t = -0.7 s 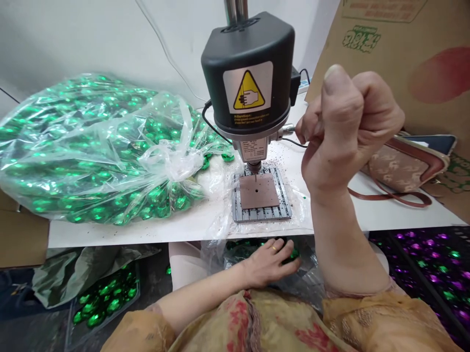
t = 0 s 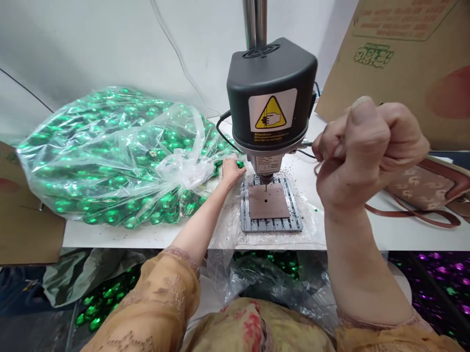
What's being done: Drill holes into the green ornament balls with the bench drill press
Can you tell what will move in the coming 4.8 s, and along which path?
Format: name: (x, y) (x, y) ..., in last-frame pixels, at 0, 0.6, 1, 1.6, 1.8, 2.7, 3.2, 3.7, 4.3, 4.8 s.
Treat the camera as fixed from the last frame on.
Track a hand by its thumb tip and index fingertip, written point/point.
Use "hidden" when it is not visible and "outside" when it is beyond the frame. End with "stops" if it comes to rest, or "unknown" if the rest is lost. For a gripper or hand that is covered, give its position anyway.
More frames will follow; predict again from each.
green ornament ball: (239, 164) (260, 193) (271, 198) (271, 197) (271, 197) (269, 199) (298, 276) hidden hidden hidden
green ornament ball: (215, 170) (215, 170) (215, 170) (215, 170) (215, 170) (215, 170) (215, 170) (235, 179) (264, 193) (272, 201)
left hand: (247, 165)/(242, 162) (261, 195)/(252, 185) (274, 205)/(264, 188) (275, 205)/(264, 188) (274, 205)/(264, 189) (274, 204)/(262, 190) (284, 253)/(284, 240) unknown
right hand: (363, 106)/(345, 161) (358, 111)/(355, 161) (360, 110)/(360, 157) (348, 146)/(350, 182) (339, 157)/(346, 189) (350, 114)/(354, 165) (360, 87)/(353, 144) (359, 90)/(352, 148) (365, 88)/(363, 148) (368, 93)/(365, 148)

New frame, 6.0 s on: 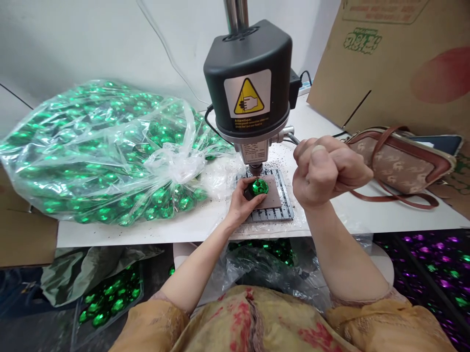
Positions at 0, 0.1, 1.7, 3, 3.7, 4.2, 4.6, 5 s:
drill press feed lever: (293, 140) (294, 139) (292, 129) (294, 130) (290, 134) (291, 138) (292, 140) (291, 129)
left hand: (267, 193)/(256, 180) (267, 194)/(256, 180) (220, 155)/(218, 147) (260, 190)/(253, 177) (264, 194)/(255, 180) (264, 194)/(255, 180) (264, 195)/(255, 180) (263, 194)/(250, 183)
right hand: (311, 148)/(323, 176) (308, 156)/(322, 179) (332, 59)/(323, 125) (336, 61)/(336, 125) (329, 107)/(333, 157) (317, 139)/(327, 171) (308, 158)/(321, 180) (319, 56)/(334, 113)

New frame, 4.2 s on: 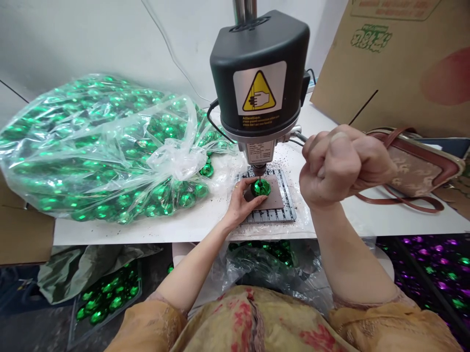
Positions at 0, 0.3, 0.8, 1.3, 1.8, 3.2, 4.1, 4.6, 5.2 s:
drill press feed lever: (300, 138) (301, 139) (302, 128) (300, 127) (301, 128) (304, 128) (301, 138) (301, 138) (302, 129)
green ornament ball: (261, 188) (261, 188) (259, 190) (299, 247) hidden hidden hidden hidden hidden
green ornament ball: (206, 169) (206, 169) (206, 169) (206, 169) (204, 168) (263, 188) (263, 187) (263, 188) (284, 235)
left hand: (266, 194)/(257, 180) (266, 195)/(257, 180) (265, 195)/(252, 183) (300, 266)/(305, 245) (212, 173)/(219, 168) (264, 193)/(257, 179) (265, 194)/(257, 180) (265, 194)/(257, 180) (290, 241)/(283, 228)
right hand: (332, 139)/(338, 173) (319, 159)/(330, 183) (340, 46)/(352, 111) (357, 32)/(349, 102) (363, 31)/(345, 106) (366, 40)/(355, 117) (336, 137)/(335, 171) (322, 153)/(333, 180) (353, 33)/(353, 106)

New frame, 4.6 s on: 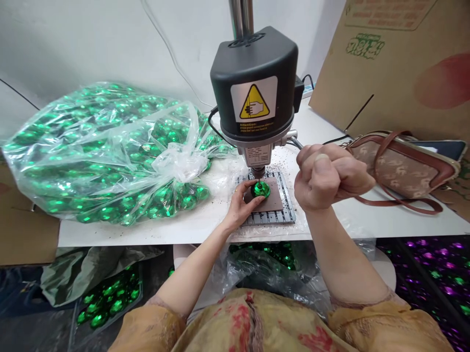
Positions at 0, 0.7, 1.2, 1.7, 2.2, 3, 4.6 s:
drill press feed lever: (295, 143) (295, 134) (296, 133) (296, 135) (298, 136) (301, 135) (296, 131)
green ornament ball: (261, 190) (280, 234) hidden hidden hidden hidden hidden
green ornament ball: hidden hidden hidden (209, 160) (246, 185) (261, 190) (295, 246)
left hand: (264, 196)/(257, 183) (290, 242)/(283, 229) (213, 173)/(220, 167) (214, 169)/(215, 159) (250, 188)/(245, 177) (269, 195)/(258, 182) (298, 255)/(297, 245)
right hand: (314, 157)/(327, 182) (334, 53)/(340, 114) (340, 59)/(332, 122) (336, 65)/(333, 126) (342, 56)/(337, 123) (340, 70)/(337, 134) (331, 46)/(335, 108)

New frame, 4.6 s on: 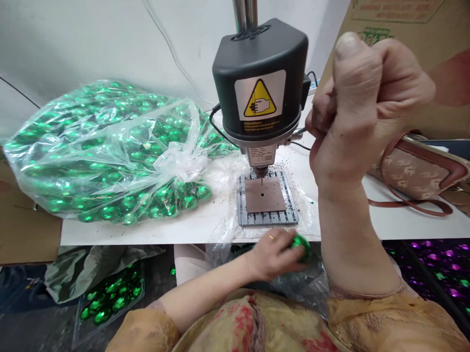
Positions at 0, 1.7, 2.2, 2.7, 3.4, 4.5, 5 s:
drill press feed lever: (303, 130) (300, 127) (302, 139) (311, 145) (314, 154) hidden hidden
clear plastic bag partly filled with green balls: (272, 282) (272, 282) (272, 282) (272, 282) (269, 296) hidden hidden
right hand: (346, 36)/(348, 104) (352, 45)/(339, 116) (377, 45)/(342, 113) (388, 60)/(354, 101) unknown

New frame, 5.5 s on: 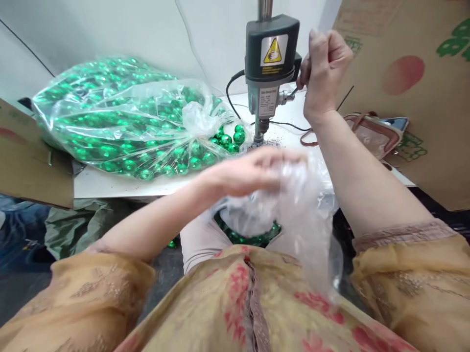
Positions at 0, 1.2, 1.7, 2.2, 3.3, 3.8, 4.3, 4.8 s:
drill press feed lever: (295, 92) (294, 86) (294, 86) (294, 87) (288, 81) (289, 79) (289, 80) (291, 75)
green ornament ball: hidden hidden hidden hidden (231, 148) (231, 142) (241, 145) (252, 149)
clear plastic bag partly filled with green balls: (272, 210) hidden (274, 210) (272, 228) (262, 214) stops
right hand: (323, 21)/(313, 63) (312, 18)/(316, 68) (327, 29)/(320, 62) (322, 28)/(320, 61) (312, 27)/(308, 74) (311, 28)/(308, 75) (312, 29)/(309, 74) (315, 19)/(312, 71)

